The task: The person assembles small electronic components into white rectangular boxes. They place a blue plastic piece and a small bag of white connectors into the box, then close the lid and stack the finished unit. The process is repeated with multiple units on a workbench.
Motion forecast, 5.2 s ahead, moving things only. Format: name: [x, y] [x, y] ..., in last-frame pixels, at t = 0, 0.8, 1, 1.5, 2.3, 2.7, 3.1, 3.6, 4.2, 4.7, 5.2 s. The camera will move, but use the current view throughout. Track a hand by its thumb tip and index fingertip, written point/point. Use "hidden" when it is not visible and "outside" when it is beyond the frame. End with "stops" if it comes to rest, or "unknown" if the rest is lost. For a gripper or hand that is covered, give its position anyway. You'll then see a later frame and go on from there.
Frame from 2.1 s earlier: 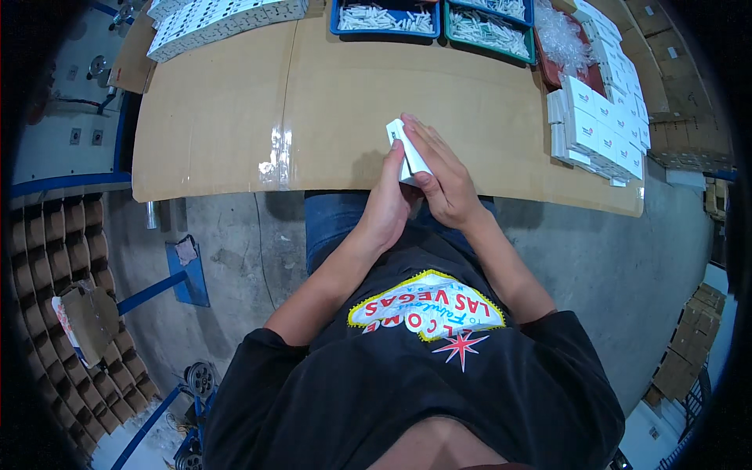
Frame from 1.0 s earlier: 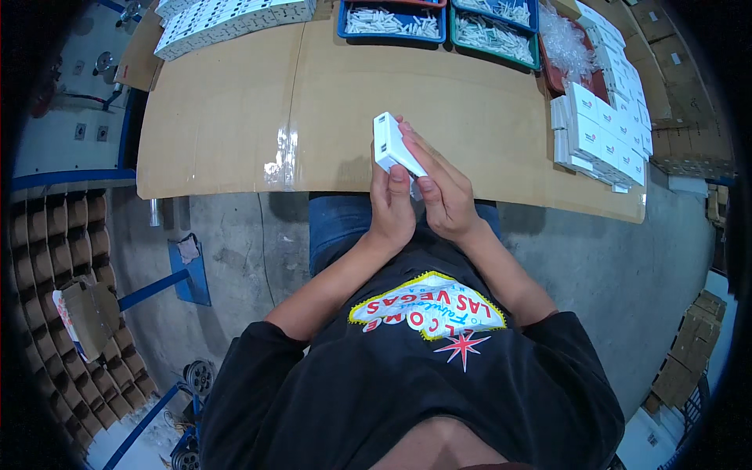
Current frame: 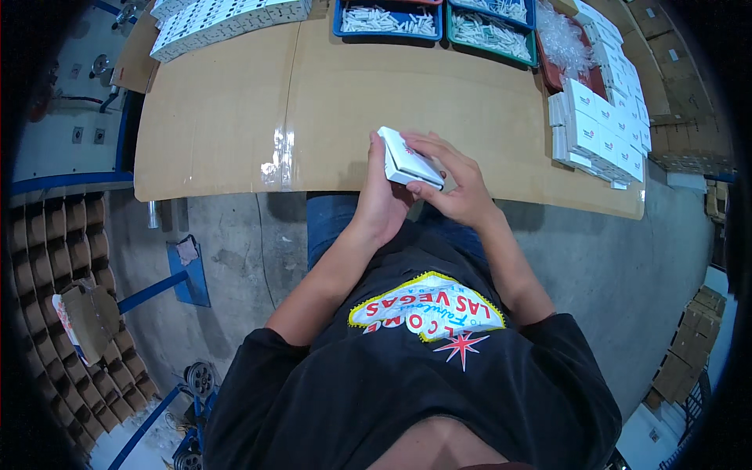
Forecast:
white square box base with components: [404, 168] [403, 160] [394, 156] [402, 166] [402, 153] [414, 150] [414, 159] [407, 152] [383, 129] [380, 115] [380, 115]
white square lid: [411, 157] [412, 150] [401, 145] [409, 154] [413, 153] [421, 147] [432, 154] [444, 146] [463, 106] [490, 132] [487, 129]
left hand: [372, 134]/[415, 138] [409, 156]/[406, 142] [378, 138]/[402, 140] [374, 135]/[418, 143] [404, 147]/[390, 121] [433, 185]/[400, 118] [438, 193]/[399, 124] [424, 176]/[389, 123] [389, 153]/[355, 107] [385, 142]/[354, 101] [385, 141]/[351, 96]
right hand: [411, 189]/[409, 142] [419, 160]/[408, 140] [415, 169]/[407, 137] [412, 179]/[410, 144] [427, 155]/[418, 124] [424, 168]/[424, 122] [438, 164]/[425, 131] [460, 132]/[447, 121] [458, 137]/[463, 123] [476, 157]/[483, 146] [471, 155]/[483, 140]

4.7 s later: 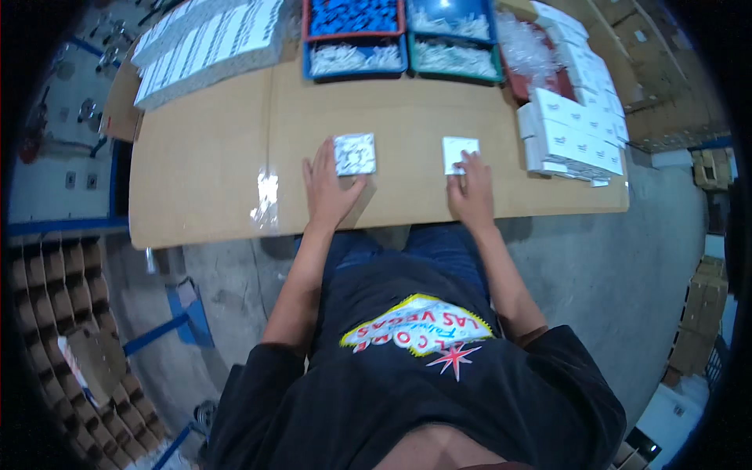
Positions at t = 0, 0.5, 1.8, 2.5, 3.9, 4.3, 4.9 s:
small clear plastic bag: hidden hidden [544, 35] [426, 156] [391, 152] [387, 152] [379, 170]
left hand: [362, 178]/[328, 142] [361, 177]/[324, 138] [358, 199]/[318, 164] [407, 160]/[405, 147] [379, 172]/[362, 166] [389, 175]/[381, 172] [379, 167]/[387, 165]
right hand: [451, 181]/[456, 169] [445, 180]/[455, 163] [548, 29]/[549, 33] [438, 144]/[435, 134] [403, 173]/[403, 171] [402, 174]/[398, 167] [405, 176]/[402, 165]

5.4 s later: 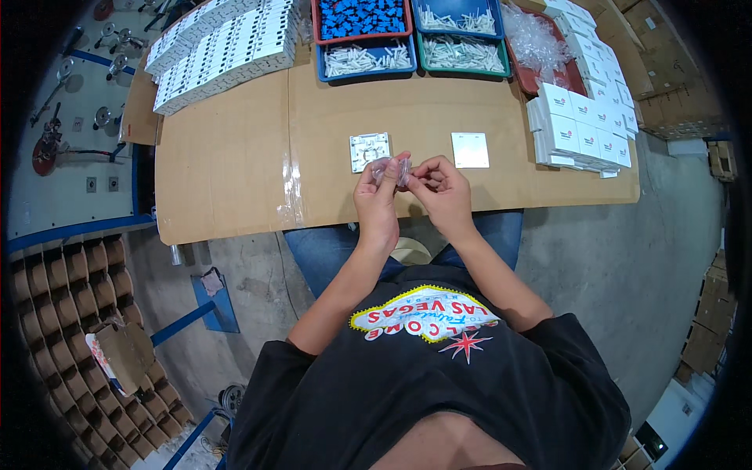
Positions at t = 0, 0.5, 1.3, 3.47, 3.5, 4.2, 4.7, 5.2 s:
small clear plastic bag: [392, 172] [388, 173] [399, 172] [348, 174] [349, 175] [349, 173] [346, 169] [397, 157]
small white connector: hidden hidden hidden hidden hidden hidden [460, 15] [418, 113]
left hand: [389, 161]/[394, 157] [385, 161]/[392, 157] [411, 191]/[398, 148] [359, 167]/[347, 159] [358, 167]/[346, 159] [356, 167]/[344, 158] [357, 162]/[343, 152] [380, 136]/[408, 137]
right hand: [408, 181]/[415, 172] [406, 179]/[399, 175] [411, 174]/[409, 172] [453, 11]/[451, 3] [455, 13]/[454, 5] [459, 28]/[460, 26] [457, 15]/[460, 13] [421, 112]/[422, 107]

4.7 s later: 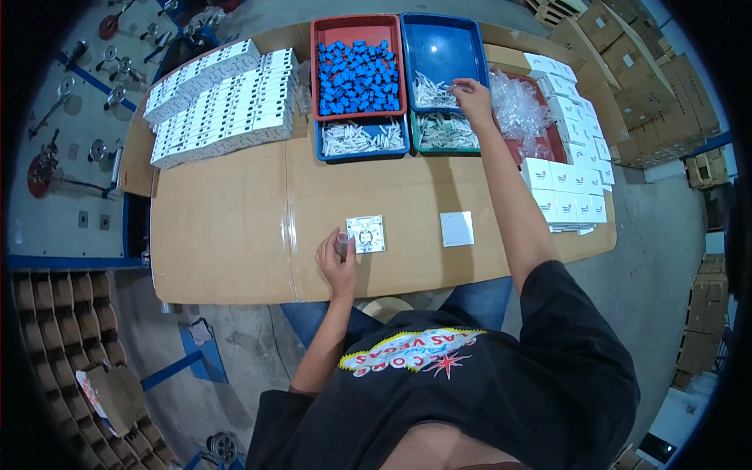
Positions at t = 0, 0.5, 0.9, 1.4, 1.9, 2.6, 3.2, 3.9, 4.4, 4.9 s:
small clear plastic bag: [342, 247] [393, 247] [402, 271] [407, 279] [401, 276] [386, 279] [385, 270] [403, 266] [398, 264] [384, 263]
small white connector: [451, 88] [414, 208] [408, 262] [408, 274] hidden hidden hidden hidden hidden hidden
small white connector: hidden hidden hidden hidden hidden [457, 140] [462, 141] [404, 262] [396, 259] hidden
left hand: [352, 240]/[339, 230] [379, 228]/[403, 226] [394, 255]/[416, 256] [397, 263]/[416, 261] [392, 262]/[411, 264] [378, 262]/[397, 260] [374, 257]/[395, 249] [390, 249]/[410, 247] [386, 249]/[402, 244] [372, 249]/[393, 247]
right hand: [449, 89]/[451, 86] [418, 208]/[418, 201] [415, 259]/[411, 253] [415, 266]/[406, 262] [405, 266]/[400, 265] [456, 141]/[453, 137] [462, 143]/[460, 137] [410, 253]/[407, 249] [393, 252]/[388, 255] [392, 178]/[387, 182]

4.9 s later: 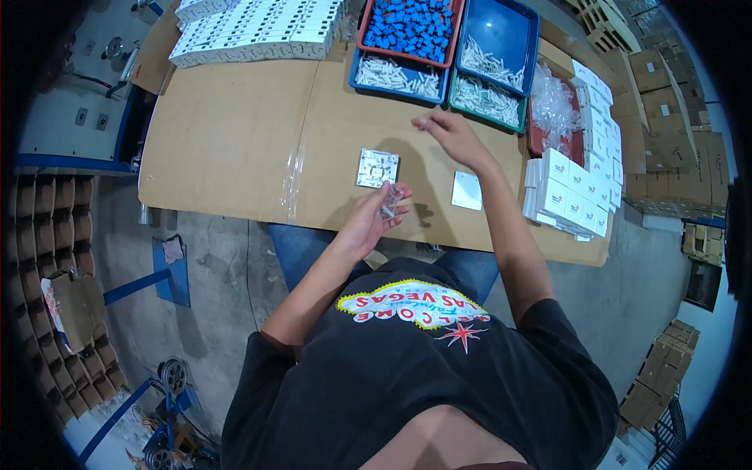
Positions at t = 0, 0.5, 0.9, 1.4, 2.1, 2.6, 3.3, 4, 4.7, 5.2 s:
small clear plastic bag: [391, 201] [380, 203] [386, 203] [378, 202] [380, 203] [372, 182] [385, 172] [386, 175] [385, 183] [379, 187]
small white connector: hidden hidden hidden hidden [381, 81] [408, 72] [407, 146] [390, 159] hidden hidden
left hand: [384, 183]/[403, 187] [373, 187]/[390, 190] [379, 188]/[396, 191] [373, 186]/[390, 188] [371, 186]/[389, 188] [354, 167]/[381, 166] [365, 155]/[396, 154] [369, 159]/[398, 161] [372, 164]/[396, 166] [367, 172]/[390, 173]
right hand: [422, 120]/[414, 123] [405, 82]/[397, 78] [397, 86]/[389, 83] [400, 92]/[399, 90] [383, 86]/[382, 80] [408, 66]/[409, 66] [409, 138]/[407, 136] [398, 152]/[396, 153] [393, 162]/[382, 166] [504, 74]/[505, 73]

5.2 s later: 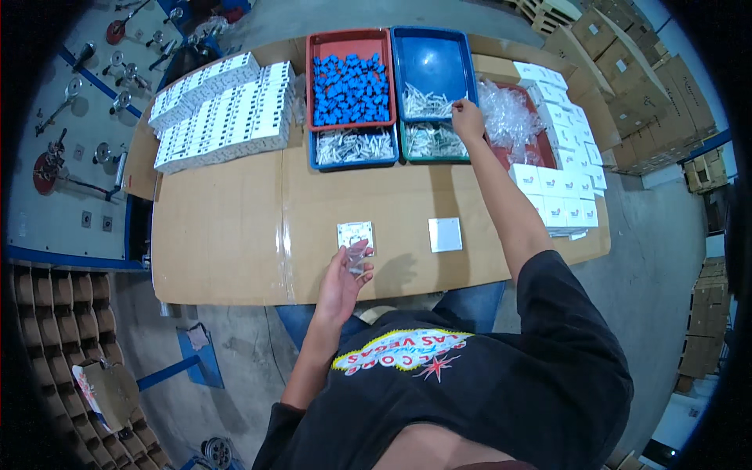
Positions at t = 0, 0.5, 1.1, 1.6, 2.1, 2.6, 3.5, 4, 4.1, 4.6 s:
small clear plastic bag: [356, 257] [355, 258] [368, 247] [377, 246] [373, 258] stops
small white connector: hidden [450, 105] [422, 139] [377, 229] [369, 246] hidden hidden hidden hidden hidden
small white connector: hidden hidden hidden hidden hidden hidden [420, 165] [384, 234] [382, 236] [367, 250]
left hand: [341, 247]/[364, 242] [340, 247]/[362, 243] [349, 236]/[376, 232] [355, 234]/[386, 228] [354, 240]/[378, 238] [351, 248]/[377, 246] stops
right hand: [452, 107]/[453, 104] [449, 107]/[453, 104] [425, 144]/[426, 136] [388, 227]/[382, 218] [368, 250]/[365, 247] [435, 155]/[433, 151] [432, 169]/[432, 166] [401, 238]/[399, 231] [400, 236]/[395, 230] [379, 245]/[372, 238]

